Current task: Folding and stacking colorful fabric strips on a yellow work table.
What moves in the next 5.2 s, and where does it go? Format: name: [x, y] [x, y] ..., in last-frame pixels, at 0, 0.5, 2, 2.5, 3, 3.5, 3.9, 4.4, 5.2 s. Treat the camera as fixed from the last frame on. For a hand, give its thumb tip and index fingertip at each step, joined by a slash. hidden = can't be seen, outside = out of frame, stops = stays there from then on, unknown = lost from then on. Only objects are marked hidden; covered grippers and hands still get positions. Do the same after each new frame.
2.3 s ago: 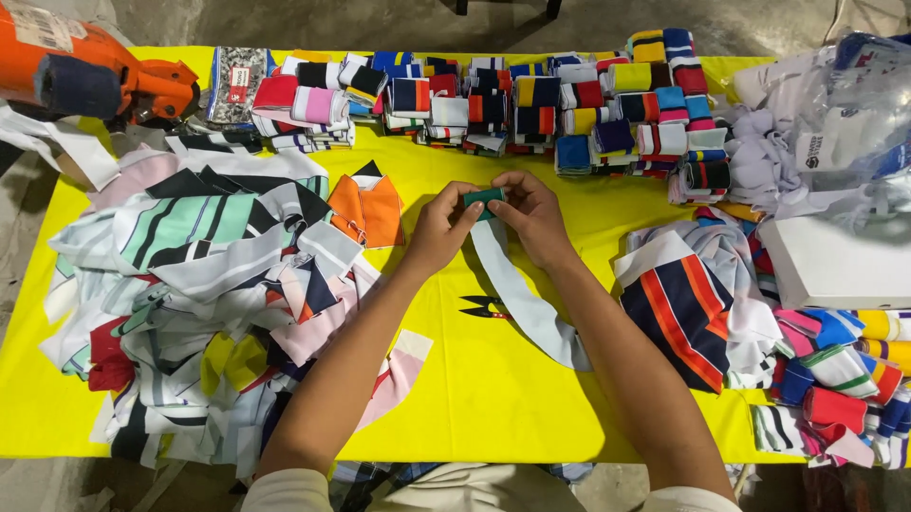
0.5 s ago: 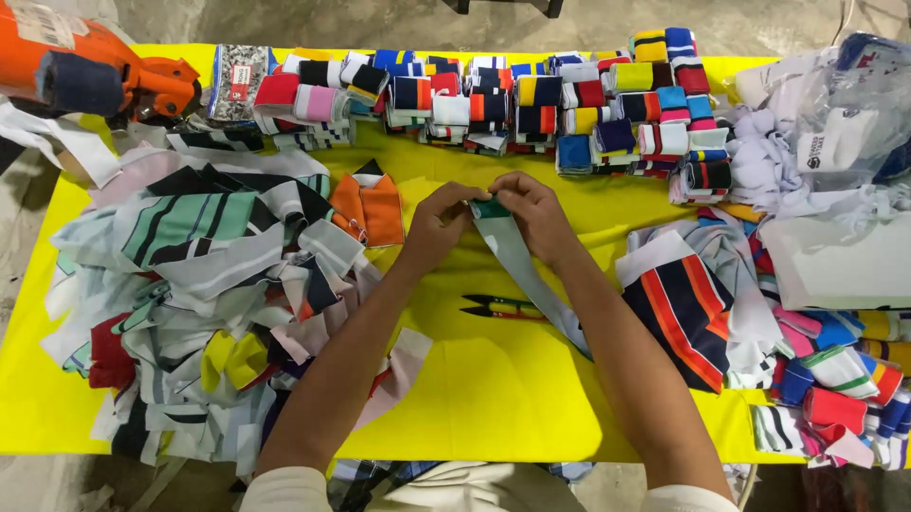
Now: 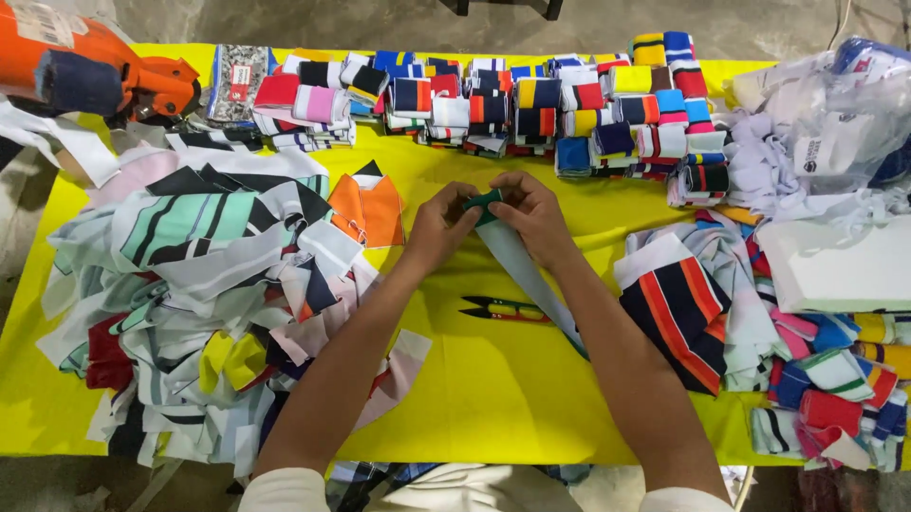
green and pale blue fabric strip: [483, 209] [487, 197] [482, 197] [490, 202] [480, 194] [480, 190] [489, 194] [489, 204] [478, 192]
right hand: [492, 204]/[493, 182] [494, 200]/[489, 194] [497, 204]/[482, 189] [499, 196]/[492, 176] [482, 195]/[484, 146] [487, 202]/[480, 188] [499, 199]/[488, 184] [493, 201]/[487, 180] [484, 206]/[482, 188]

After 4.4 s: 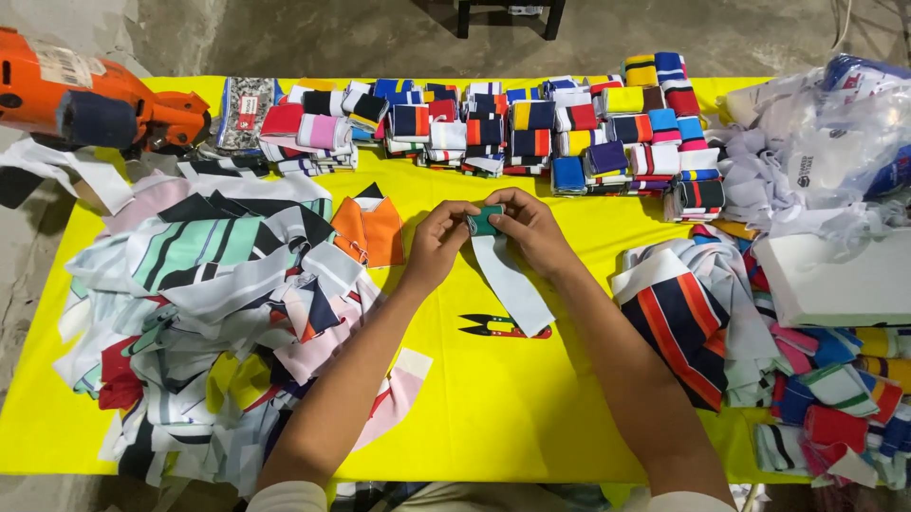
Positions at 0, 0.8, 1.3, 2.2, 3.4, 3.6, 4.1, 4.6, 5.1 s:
right hand: [489, 221]/[483, 200] [481, 225]/[478, 207] [486, 221]/[482, 211] [506, 211]/[488, 201] [485, 224]/[483, 209] [485, 225]/[479, 210] [489, 219]/[481, 204] stops

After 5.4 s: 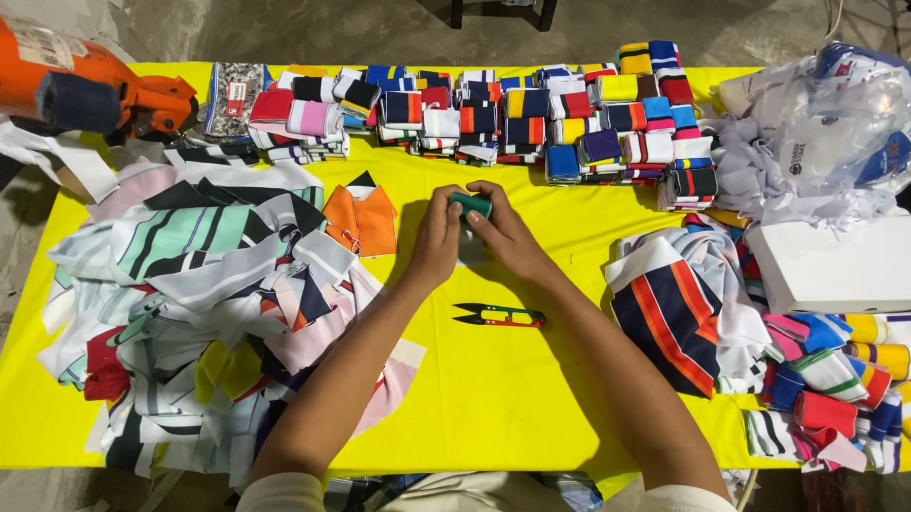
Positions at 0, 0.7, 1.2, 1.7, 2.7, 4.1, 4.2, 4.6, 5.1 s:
left hand: [451, 206]/[467, 199] [460, 208]/[467, 208] [452, 203]/[465, 209] [458, 197]/[460, 207] [472, 214]/[472, 195] [450, 200]/[462, 204] [449, 200]/[463, 205] [460, 198]/[465, 203] [458, 198]/[464, 206]
right hand: [471, 215]/[467, 187] [472, 219]/[467, 209] [472, 220]/[467, 210] [475, 215]/[470, 205] [482, 209]/[486, 184] [472, 210]/[478, 187] [469, 212]/[473, 190] [474, 209]/[480, 186] [478, 201]/[472, 177]

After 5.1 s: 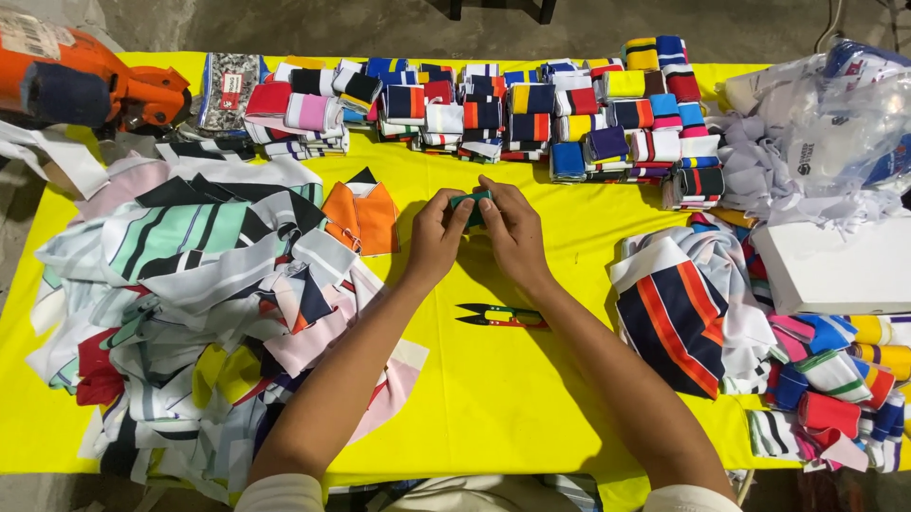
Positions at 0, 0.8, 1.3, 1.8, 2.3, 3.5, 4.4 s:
green and pale blue fabric strip: [471, 206] [561, 195] [632, 196] [639, 199] [636, 196] stops
left hand: [464, 198]/[470, 206] [465, 199]/[469, 215] [478, 206]/[476, 221] [482, 214]/[480, 217] [483, 210]/[479, 224] [429, 216]/[426, 200] [405, 215]/[402, 209]
right hand: [484, 201]/[478, 177] [571, 201]/[578, 180] [643, 196]/[658, 178] [661, 189]/[658, 172] [642, 214]/[626, 188] [583, 229]/[572, 208] [413, 242]/[392, 186]

